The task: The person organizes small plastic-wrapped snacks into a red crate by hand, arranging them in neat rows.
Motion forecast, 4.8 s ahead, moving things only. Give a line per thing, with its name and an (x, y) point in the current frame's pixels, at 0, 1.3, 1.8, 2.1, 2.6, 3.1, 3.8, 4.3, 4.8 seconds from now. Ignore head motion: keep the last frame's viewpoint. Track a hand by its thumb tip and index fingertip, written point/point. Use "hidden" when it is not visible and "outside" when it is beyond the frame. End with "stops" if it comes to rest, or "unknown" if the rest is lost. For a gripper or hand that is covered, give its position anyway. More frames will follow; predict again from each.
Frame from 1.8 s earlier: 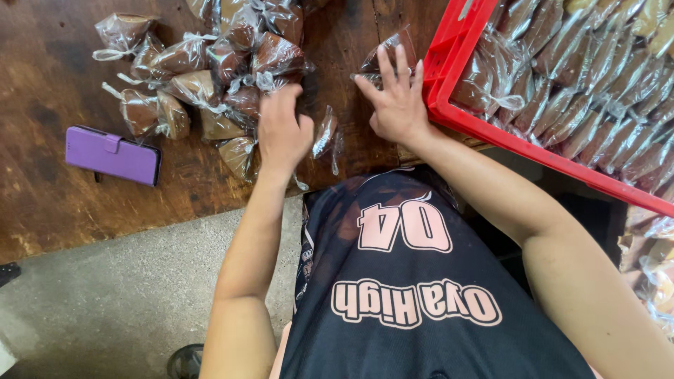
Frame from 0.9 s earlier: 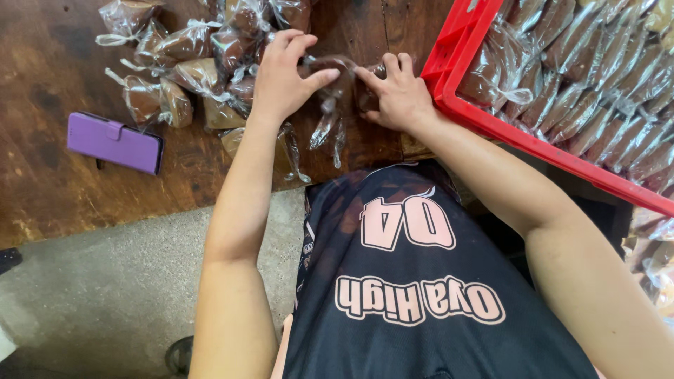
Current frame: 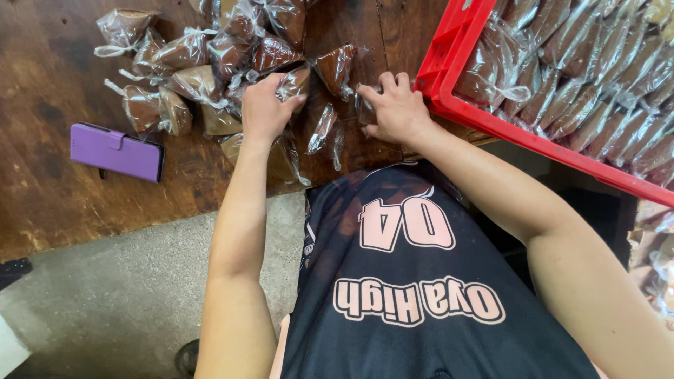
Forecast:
brown snack in knotted clear bag: (366, 107) (376, 120) (380, 117) (512, 107) (525, 81) (536, 77) (517, 97) stops
brown triangular snack in clear bag: (336, 69) (336, 69) (336, 69) (336, 69) (336, 69) (336, 69) (336, 69) (358, 53) (361, 64)
light brown snack in clear bag: (294, 84) hidden hidden (357, 78) (356, 75) (359, 64) (336, 74) (333, 82) (343, 89)
reddish-brown snack in clear bag: (235, 99) (235, 99) (235, 99) (235, 99) (235, 99) (235, 99) (235, 99) (235, 99) (277, 99)
left hand: (302, 100)/(287, 80) (357, 95)/(332, 55) (368, 80)/(362, 35) (363, 95)/(352, 47) (357, 97)/(354, 46) (355, 89)/(346, 45) (330, 134)/(317, 120) (295, 126)/(280, 110) (293, 108)/(275, 82)
right hand: (366, 131)/(360, 88) (384, 147)/(364, 104) (384, 148)/(369, 113) (511, 133)/(522, 82) (528, 110)/(543, 59) (520, 100)/(545, 39) (340, 104)/(341, 60) (354, 109)/(326, 69) (349, 109)/(337, 69)

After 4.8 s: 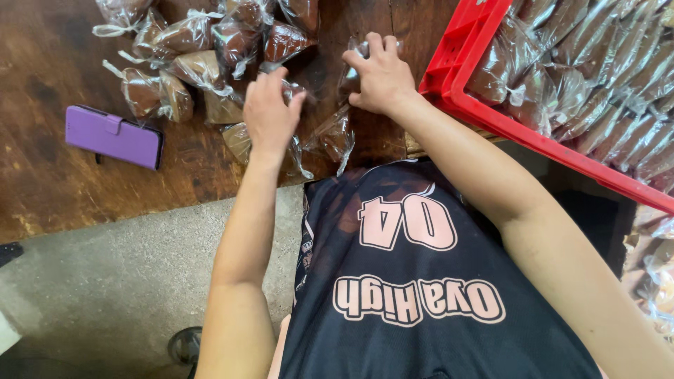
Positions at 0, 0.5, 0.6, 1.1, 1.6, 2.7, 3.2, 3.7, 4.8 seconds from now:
small brown snack in clear bag: (334, 135) (328, 137) (320, 134) (309, 106) (330, 100) (660, 57) (625, 70) (645, 54) hidden
brown triangular snack in clear bag: (371, 55) (367, 62) (369, 66) (406, 123) (408, 145) outside outside (670, 78) hidden
light brown snack in clear bag: (352, 80) (355, 77) (358, 79) (390, 124) (394, 143) outside (668, 79) (659, 73) hidden
reddish-brown snack in clear bag: (282, 91) (277, 97) (277, 97) (292, 86) (307, 79) (656, 51) (617, 60) hidden hidden
left hand: (300, 99)/(282, 72) (320, 155)/(321, 128) (322, 153)/(304, 126) (311, 129)/(301, 71) (309, 117)/(339, 86) (618, 87)/outside (609, 97)/(647, 44) (645, 66)/outside (266, 93)/(232, 74)
right hand: (357, 101)/(346, 59) (360, 92)/(356, 55) (362, 94)/(357, 58) (412, 150)/(390, 95) (413, 170)/(397, 116) outside (666, 99)/outside (665, 88)/outside (351, 90)/(340, 56)

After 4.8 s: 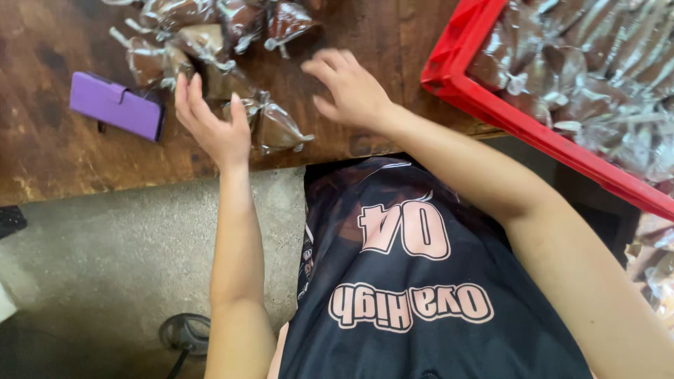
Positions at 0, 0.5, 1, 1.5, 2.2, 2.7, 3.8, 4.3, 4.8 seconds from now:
dark red-brown snack in clear bag: (289, 22) (314, 53) (394, 134) (334, 169) (305, 187) (305, 187) (333, 167) (340, 186) hidden
brown cone-shaped snack in clear bag: (202, 43) (236, 52) (332, 116) (375, 133) (370, 136) stops
tan snack in knotted clear bag: (242, 114) (242, 114) (242, 114) (242, 114) (246, 156) (236, 152) (269, 145) (331, 147) (361, 190)
caramel-brown snack in clear bag: (278, 128) (278, 128) (278, 128) (273, 144) (266, 165) (268, 152) (277, 167) stops
left hand: (234, 98)/(196, 78) (243, 62)/(219, 41) (318, 125)/(301, 108) (280, 152)/(272, 141) (251, 160)/(234, 150) (238, 159)/(228, 145) (278, 159)/(247, 133) (318, 167)/(308, 139) (348, 201)/(349, 193)
right hand: (317, 100)/(305, 66) (326, 62)/(314, 41) (390, 135)/(409, 124) (337, 164)/(338, 146) (278, 175)/(260, 160) (290, 143)/(298, 133) (343, 169)/(344, 143) (354, 179)/(355, 143) (366, 213)/(362, 184)

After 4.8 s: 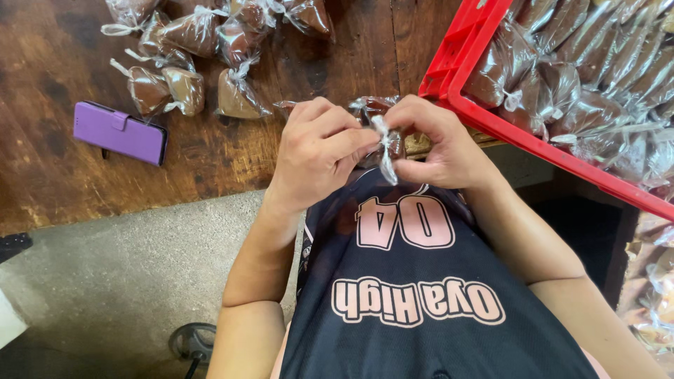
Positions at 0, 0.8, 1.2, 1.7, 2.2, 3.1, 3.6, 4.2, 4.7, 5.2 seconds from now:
left hand: (374, 146)/(377, 134) (379, 138)/(376, 123) (346, 103)/(340, 89) (380, 136)/(379, 133) (361, 126)/(358, 125) (370, 151)/(362, 141) (354, 145)/(346, 129) (365, 146)/(356, 132) (364, 172)/(361, 157) (368, 170)/(357, 159)
right hand: (391, 163)/(387, 129) (395, 139)/(399, 126) (384, 146)/(390, 142) (386, 148)/(400, 144) (394, 136)/(399, 129) (383, 158)/(381, 124) (375, 163)/(367, 134) (374, 164)/(373, 132) (382, 177)/(368, 150) (380, 177)/(372, 152)

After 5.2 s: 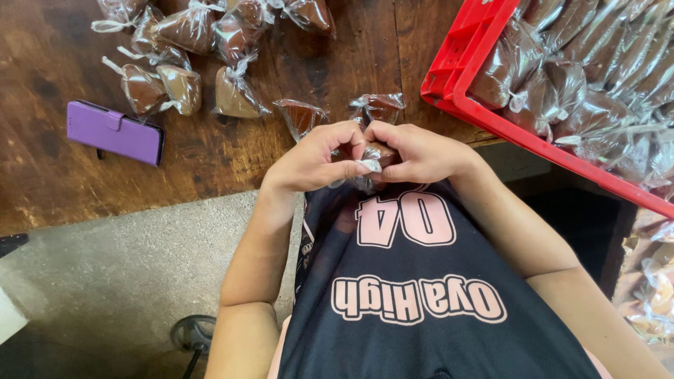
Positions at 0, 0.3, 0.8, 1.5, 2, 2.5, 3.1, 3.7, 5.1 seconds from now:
tan snack in knotted clear bag: (375, 161) (369, 142) (368, 144) (367, 142) (362, 115) (374, 96) (369, 101) (365, 109) (377, 122)
left hand: (364, 171)/(353, 160) (364, 135)/(349, 128) (319, 120)/(299, 104) (344, 144)/(333, 127) (311, 113)/(294, 89) (360, 127)/(351, 125) (364, 129)/(348, 131) (372, 125)/(365, 103) (381, 151)/(370, 89)
right hand: (377, 178)/(369, 153) (364, 161)/(366, 134) (365, 161)/(363, 136) (367, 161)/(371, 135) (372, 127)/(375, 113) (380, 95)/(381, 81) (401, 98)/(400, 80) (381, 104)/(376, 106) (392, 141)/(396, 130)

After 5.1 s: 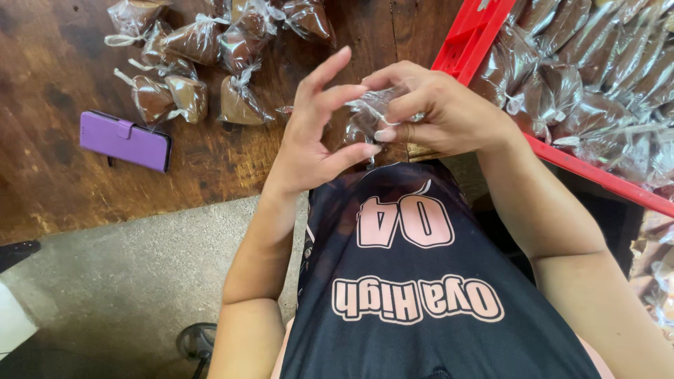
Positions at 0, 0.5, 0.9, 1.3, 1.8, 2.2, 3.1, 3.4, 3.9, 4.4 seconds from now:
tan snack in knotted clear bag: (366, 124) (384, 113) (389, 111) (394, 86) (442, 119) (390, 128) (364, 134) (361, 155) (372, 164) (342, 143)
caramel-brown snack in clear bag: (290, 121) (290, 121) (290, 121) (290, 121) (290, 121) (290, 121) (290, 121) (290, 121) (309, 114) (277, 127)
left hand: (372, 152)/(358, 91) (378, 138)/(369, 126) (376, 141)/(333, 123) (374, 76)/(361, 80) (385, 110)/(396, 114) (385, 114)/(384, 105) (374, 147)/(361, 142) (358, 123)/(351, 124) (311, 123)/(327, 92) (290, 132)/(267, 125)
right hand: (382, 142)/(386, 132) (401, 143)/(403, 130) (414, 129)/(433, 114) (418, 63)/(414, 52) (431, 113)/(424, 116) (414, 131)/(413, 121) (365, 122)/(367, 121) (364, 118)/(363, 127) (373, 131)/(360, 132) (331, 130)/(338, 105)

